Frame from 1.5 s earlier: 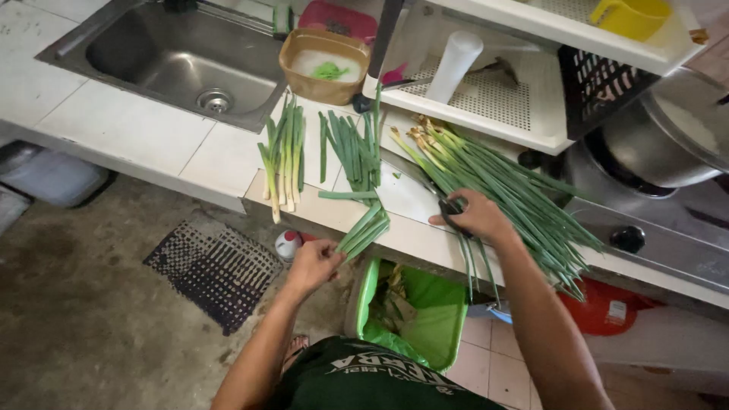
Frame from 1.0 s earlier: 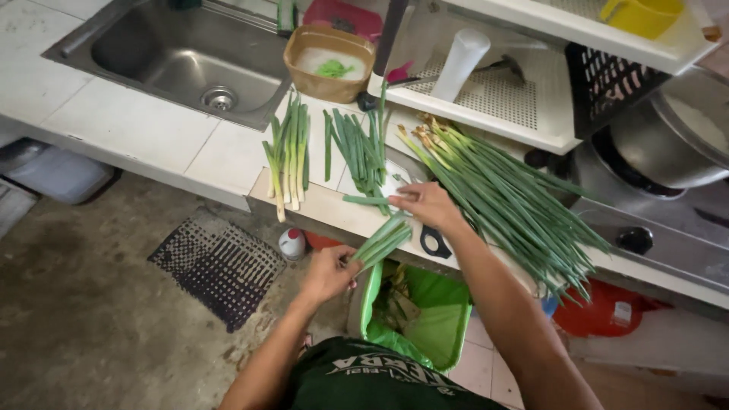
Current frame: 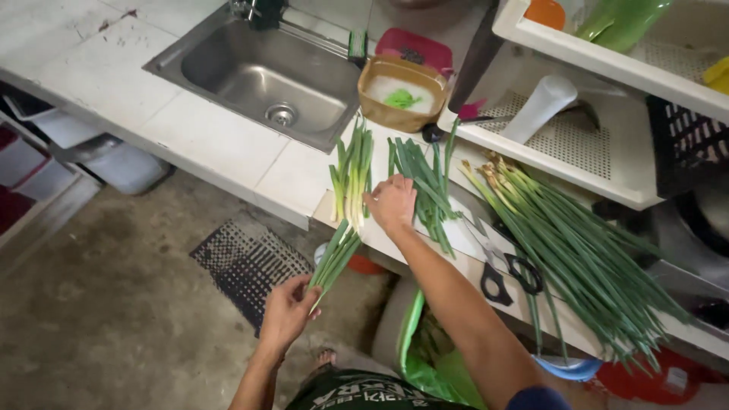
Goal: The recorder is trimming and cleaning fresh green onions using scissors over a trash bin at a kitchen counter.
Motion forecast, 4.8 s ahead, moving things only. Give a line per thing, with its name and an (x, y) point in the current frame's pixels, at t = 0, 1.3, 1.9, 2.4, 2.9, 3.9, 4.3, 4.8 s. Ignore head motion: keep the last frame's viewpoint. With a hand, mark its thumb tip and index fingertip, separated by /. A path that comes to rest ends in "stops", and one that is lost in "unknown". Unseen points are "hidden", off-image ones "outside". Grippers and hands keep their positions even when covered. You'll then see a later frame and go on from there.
thick trimmed green onion: (323, 276) (370, 207) (455, 241) (505, 263) (529, 268) (493, 226) (531, 259) (575, 290)
left hand: (317, 291)/(320, 284) (369, 207)/(363, 200) (459, 232)/(449, 226) (503, 254)/(491, 249) (523, 254)/(510, 251) (490, 212)/(480, 215) (545, 266)/(521, 251) (593, 321)/(571, 276)
right hand: (366, 196)/(376, 200) (380, 241)/(380, 229) (449, 299)/(448, 293) (512, 361)/(506, 363) (542, 376)/(541, 357) (521, 387)/(513, 375) (505, 373)/(516, 389) (552, 347)/(543, 328)

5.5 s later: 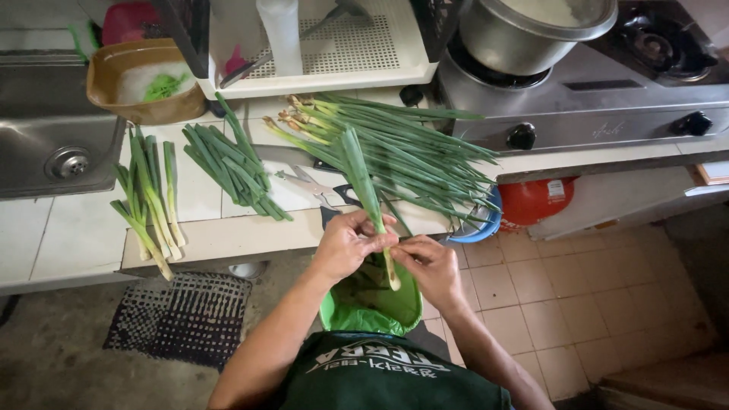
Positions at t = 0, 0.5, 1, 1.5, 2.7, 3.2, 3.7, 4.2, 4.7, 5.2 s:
thick trimmed green onion: (372, 211) (356, 205) (366, 208) (366, 209) (366, 208) (367, 208) (315, 186) (342, 202) (377, 225) (365, 226)
left hand: (401, 241)/(393, 221) (377, 211)/(371, 206) (387, 217)/(375, 210) (384, 218)/(375, 207) (386, 218)/(367, 213) (392, 214)/(369, 214) (334, 177)/(323, 180) (347, 209)/(344, 204) (382, 240)/(374, 235) (374, 229)/(369, 224)
right hand: (392, 256)/(394, 253) (405, 260)/(398, 268) (386, 268)/(383, 259) (384, 275)/(380, 272) (381, 278)/(382, 262) (389, 268)/(389, 267) (405, 274)/(403, 273) (399, 286)/(399, 287) (380, 252)/(383, 238) (383, 238)/(377, 241)

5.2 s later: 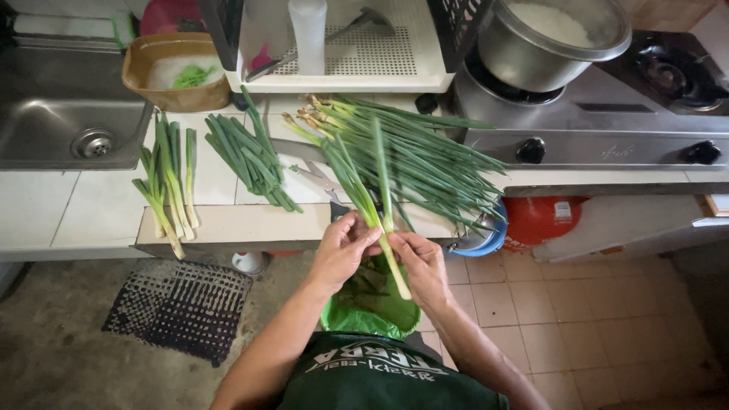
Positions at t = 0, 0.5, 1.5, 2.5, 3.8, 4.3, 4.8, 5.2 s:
black-handled kitchen scissors: (330, 190) (330, 190) (330, 190) (330, 190) (330, 190) (330, 190) (341, 191) (352, 210)
thick trimmed green onion: (374, 223) (356, 217) (302, 192) (342, 201) (166, 184) stops
outer green onion leaf with pale sheath: (383, 173) (422, 177) (446, 215) (379, 235) (372, 228) (347, 235) (319, 267) (323, 273)
left hand: (381, 228)/(377, 224) (364, 221)/(365, 215) (306, 199)/(311, 197) (346, 210)/(342, 208) (371, 253)/(380, 242) (361, 249)/(359, 240) (335, 269)/(332, 264) (333, 273)/(331, 270)
right hand: (390, 237)/(384, 240) (411, 239)/(410, 238) (419, 279)/(412, 279) (393, 273)/(379, 266) (397, 297)/(395, 289) (397, 251)/(397, 242) (349, 219)/(366, 194) (367, 228)/(383, 230)

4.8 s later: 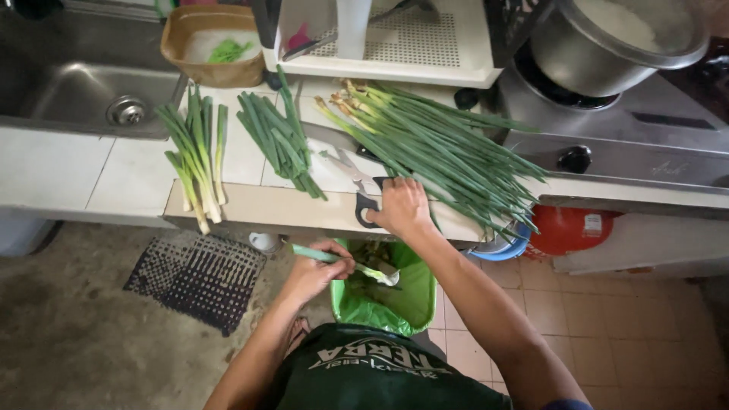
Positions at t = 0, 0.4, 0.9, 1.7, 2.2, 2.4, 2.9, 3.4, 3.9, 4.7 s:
black-handled kitchen scissors: (367, 186) (378, 207) (428, 301) (409, 300) (424, 311) (424, 300) (378, 214) (374, 202) (377, 207) (382, 202)
thin green onion: hidden hidden hidden hidden hidden (375, 148) (375, 148) (375, 148) (376, 145) (445, 88)
outer green onion leaf with pale sheath: (336, 260) (339, 266) (347, 259) (358, 274) (284, 193) (257, 156) hidden hidden hidden hidden
left hand: (353, 264)/(350, 258) (350, 267)/(347, 263) (354, 256)/(350, 255) (379, 274)/(377, 269) (313, 205)/(303, 204) (280, 173)/(268, 167) (293, 124)/(235, 128) (296, 141)/(257, 113) (347, 140)/(357, 124) (359, 107)/(352, 111)
right hand: (370, 213)/(389, 189) (389, 224)/(404, 228) (439, 330)/(432, 329) (419, 314)/(411, 325) (431, 335)/(431, 335) (438, 328)/(438, 326) (389, 250)/(410, 228) (384, 239)/(406, 220) (382, 238)/(406, 215) (386, 231)/(405, 208)

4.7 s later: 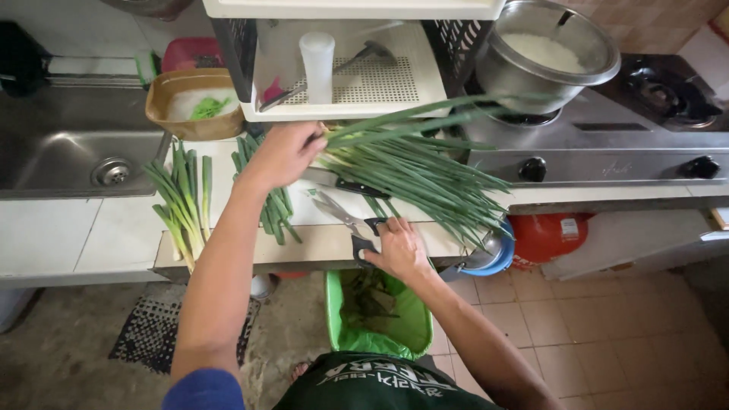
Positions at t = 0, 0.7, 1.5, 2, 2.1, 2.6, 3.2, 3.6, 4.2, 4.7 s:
black-handled kitchen scissors: (353, 225) (405, 296) (406, 322) (422, 334) (425, 335) (349, 243) (330, 211) (324, 211) (314, 203) (341, 196)
thin green onion: (393, 121) (294, 233) (288, 335) (289, 337) (281, 330) (275, 230) (274, 234) (266, 244) (263, 253) (154, 235)
left hand: (324, 144)/(318, 148) (252, 268)/(260, 276) (241, 364)/(240, 383) (238, 361)/(241, 373) (231, 352)/(241, 358) (275, 266)/(277, 260) (276, 267)/(277, 265) (265, 274)/(267, 271) (272, 269)/(275, 269) (174, 235)/(169, 233)
right hand: (365, 255)/(381, 230) (424, 325)/(406, 319) (415, 346)/(412, 344) (432, 355)/(425, 349) (438, 356)/(433, 356) (356, 264)/(359, 258) (338, 221)/(346, 225) (333, 221)/(343, 220) (325, 213)/(334, 209) (353, 206)/(359, 210)

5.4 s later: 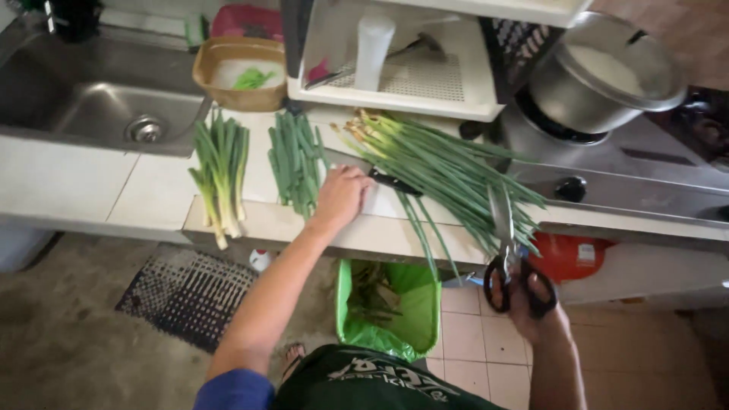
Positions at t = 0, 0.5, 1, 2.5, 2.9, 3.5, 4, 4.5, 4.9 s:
black-handled kitchen scissors: (510, 260) (532, 303) (522, 300) (451, 260) (453, 311) (449, 355) (440, 333) (434, 329) (438, 340)
leafy green onion: hidden (436, 154) (453, 143) (322, 260) (314, 295) (318, 309) (327, 314) (323, 313) (320, 302)
left hand: (367, 186)/(367, 187) (387, 138)/(393, 125) (402, 128)/(400, 126) (282, 289)/(281, 270) (267, 317)/(270, 296) (277, 326)/(280, 312) (290, 328)/(293, 314) (283, 329)/(287, 315) (283, 322)/(289, 318)
right hand: (535, 275)/(512, 270) (548, 335)/(528, 314) (534, 324)/(510, 321) (457, 276)/(451, 279) (458, 336)/(454, 340) (459, 372)/(450, 371) (445, 341)/(435, 348) (434, 341)/(437, 347) (444, 346)/(439, 357)

